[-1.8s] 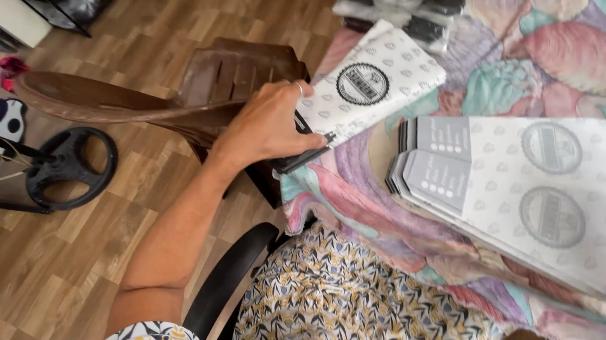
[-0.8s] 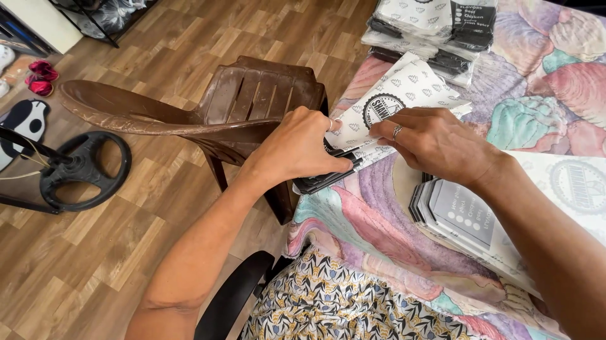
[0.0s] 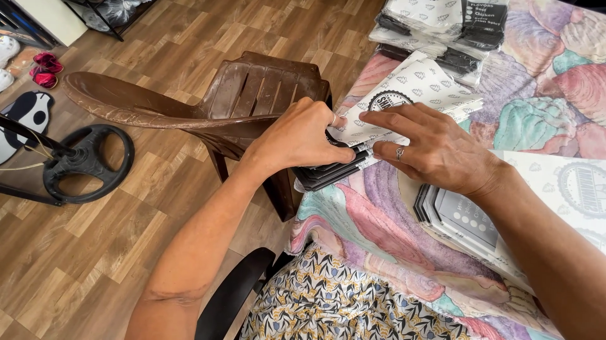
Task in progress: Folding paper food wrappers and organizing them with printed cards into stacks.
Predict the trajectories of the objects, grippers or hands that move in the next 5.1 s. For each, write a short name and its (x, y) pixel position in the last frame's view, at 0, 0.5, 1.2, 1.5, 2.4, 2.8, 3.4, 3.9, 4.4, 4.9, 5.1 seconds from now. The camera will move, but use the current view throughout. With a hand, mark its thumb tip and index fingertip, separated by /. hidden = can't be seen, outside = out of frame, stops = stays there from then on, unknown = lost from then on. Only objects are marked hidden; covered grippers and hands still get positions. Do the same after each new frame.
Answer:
stack of folded shawarma wrappers: (379, 117) (380, 116) (379, 118) (378, 117) (382, 118) (385, 118) (385, 118) (394, 131) stops
printed paper shawarma wrapper: (561, 215) (561, 215) (561, 215) (561, 215) (561, 215) (561, 215) (561, 215) (561, 215) (578, 223) stops
left hand: (347, 156)/(329, 154) (345, 161)/(333, 154) (346, 166)/(337, 142) (343, 161)/(326, 156) (345, 165)/(327, 156) (347, 166)/(338, 135) (347, 170)/(345, 128) (370, 193)/(376, 98) (496, 261)/(491, 249) (494, 255)/(496, 251) (496, 259)/(497, 253)
right hand: (378, 151)/(381, 149) (372, 153)/(375, 143) (371, 151)/(378, 148) (369, 157)/(378, 149) (369, 159)/(381, 151) (369, 155)/(376, 152) (367, 160)/(376, 157) (494, 182)/(490, 151) (587, 318)/(597, 301) (605, 317)/(599, 296) (605, 313)/(598, 295)

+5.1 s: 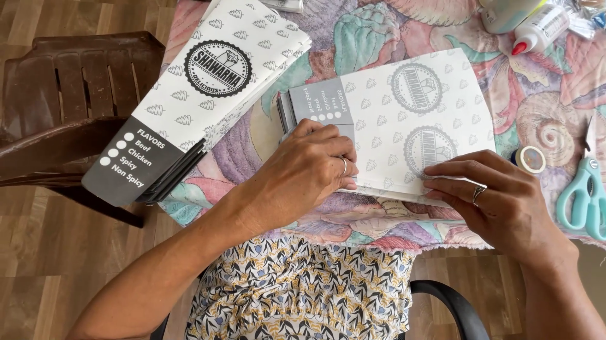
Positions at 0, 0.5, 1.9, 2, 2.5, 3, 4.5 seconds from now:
printed paper shawarma wrapper: (396, 125) (396, 123) (393, 120) (393, 120) (394, 119) (393, 122) (393, 110)
left hand: (353, 183)/(351, 178) (354, 183)/(352, 172) (350, 170)/(349, 164) (350, 168)/(354, 159) (338, 153)/(345, 170) (332, 159)/(346, 161) (320, 157)/(303, 157)
right hand: (435, 194)/(427, 181) (432, 187)/(435, 181) (409, 186)/(417, 173) (408, 177)/(415, 173) (412, 169)/(415, 171) (386, 168)/(390, 170) (360, 168)/(367, 170)

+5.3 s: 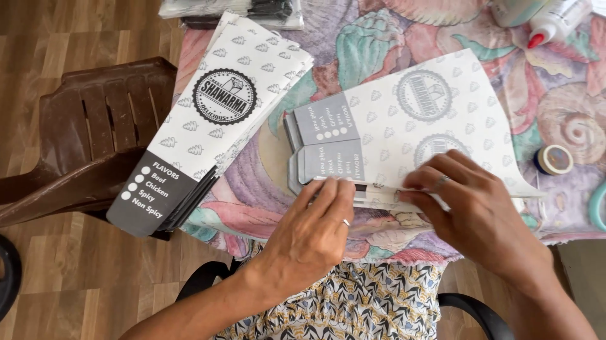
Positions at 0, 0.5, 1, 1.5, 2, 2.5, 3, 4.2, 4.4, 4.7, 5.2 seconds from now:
small round blue jar with white lid: (553, 160) (553, 160) (553, 160) (553, 160) (553, 160) (553, 160) (553, 160) (444, 205) (518, 206) (450, 200) (507, 199)
left hand: (345, 202)/(341, 197) (375, 243)/(386, 191) (352, 214)/(407, 188) (351, 200)/(439, 194) (357, 205)/(439, 191) (352, 200)/(442, 191) (357, 197)/(440, 186) (360, 202)/(438, 185) (352, 198)/(437, 184) (364, 204)/(436, 185) (355, 200)/(435, 184)
right hand: (400, 194)/(408, 190) (426, 192)/(427, 192) (434, 196)/(441, 192) (455, 196)/(455, 193) (488, 201)/(492, 200) (480, 194)/(492, 190) (538, 170)/(566, 155) (447, 223)/(450, 192) (507, 223)/(514, 193) (455, 214)/(457, 185) (496, 214)/(504, 187)

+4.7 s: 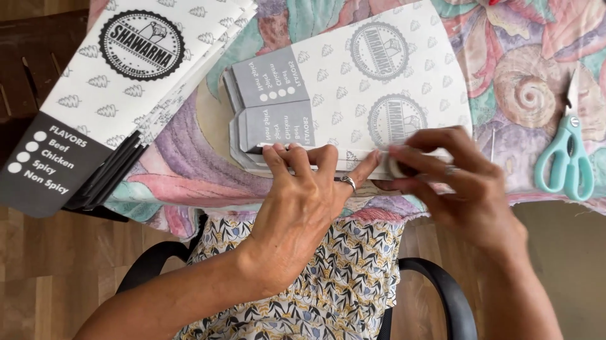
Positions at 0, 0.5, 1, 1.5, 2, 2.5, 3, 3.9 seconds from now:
printed paper shawarma wrapper: (363, 96) (356, 91) (348, 100) (336, 101) (347, 102) (354, 106) (352, 107) (350, 102)
small round blue jar with white lid: (398, 165) (452, 162) (402, 170) (296, 162) hidden hidden hidden (192, 136)
left hand: (309, 172)/(384, 149) (299, 169)/(383, 148) (298, 168)/(301, 159) (305, 161)/(316, 156) (342, 176)/(329, 160) (314, 172)/(301, 166) (213, 166)/(211, 126) (300, 185)/(311, 174)
right hand: (404, 180)/(405, 149) (445, 179)/(453, 150) (403, 183)/(403, 155) (329, 175)/(329, 127) (355, 176)/(352, 165) (358, 173)/(357, 167) (352, 175)/(348, 164) (359, 172)/(342, 162)

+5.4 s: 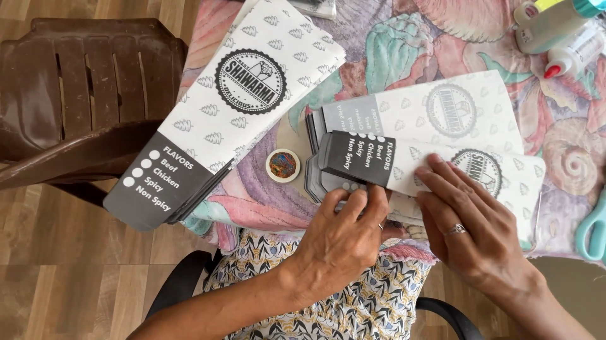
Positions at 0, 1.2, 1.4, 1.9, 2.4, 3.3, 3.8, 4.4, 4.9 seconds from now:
printed paper shawarma wrapper: (437, 168) (439, 175) (437, 172) (438, 173) (432, 169) (429, 160) (435, 158) (431, 172) (420, 162)
small round blue jar with white lid: (282, 165) (282, 165) (282, 165) (282, 165) (282, 165) (282, 165) (269, 162) (334, 128) (490, 150)
left hand: (378, 218)/(367, 215) (352, 183)/(352, 207) (351, 176)/(360, 192) (376, 173)/(362, 194) (377, 178)/(363, 192) (389, 213)/(410, 186) (399, 222)/(395, 216) (375, 216)/(414, 184) (363, 213)/(414, 187)
right hand: (415, 201)/(417, 191) (506, 231)/(498, 221) (494, 230)/(495, 215) (509, 239)/(499, 228) (481, 227)/(476, 217) (512, 243)/(468, 206) (263, 178)/(278, 173) (334, 141)/(319, 117) (491, 165)/(487, 147)

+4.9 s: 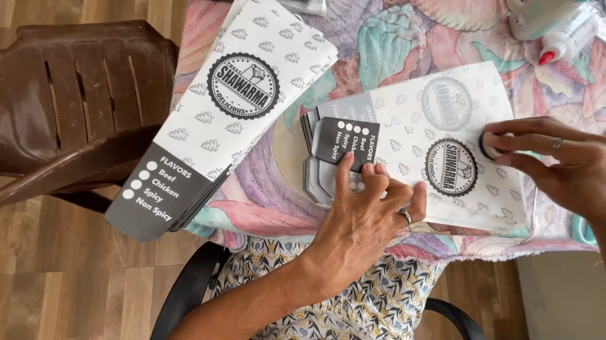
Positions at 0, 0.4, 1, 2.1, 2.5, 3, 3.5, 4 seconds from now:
printed paper shawarma wrapper: (423, 160) (422, 167) (421, 161) (425, 158) (429, 156) (236, 105) (226, 112) (231, 107)
small round blue jar with white lid: (491, 144) (324, 134) (381, 131) (542, 148) (540, 149) (547, 152) (557, 157) (557, 157)
left hand: (369, 213)/(418, 186) (375, 219)/(421, 185) (369, 211)/(417, 184) (372, 207)/(419, 182) (400, 168)/(392, 199) (172, 98)/(196, 98) (232, 159)/(182, 109) (373, 200)/(373, 178)
right hand: (493, 159)/(489, 142) (338, 140)/(322, 127) (390, 144)/(376, 128) (539, 153)/(544, 137) (537, 157)/(541, 141) unknown

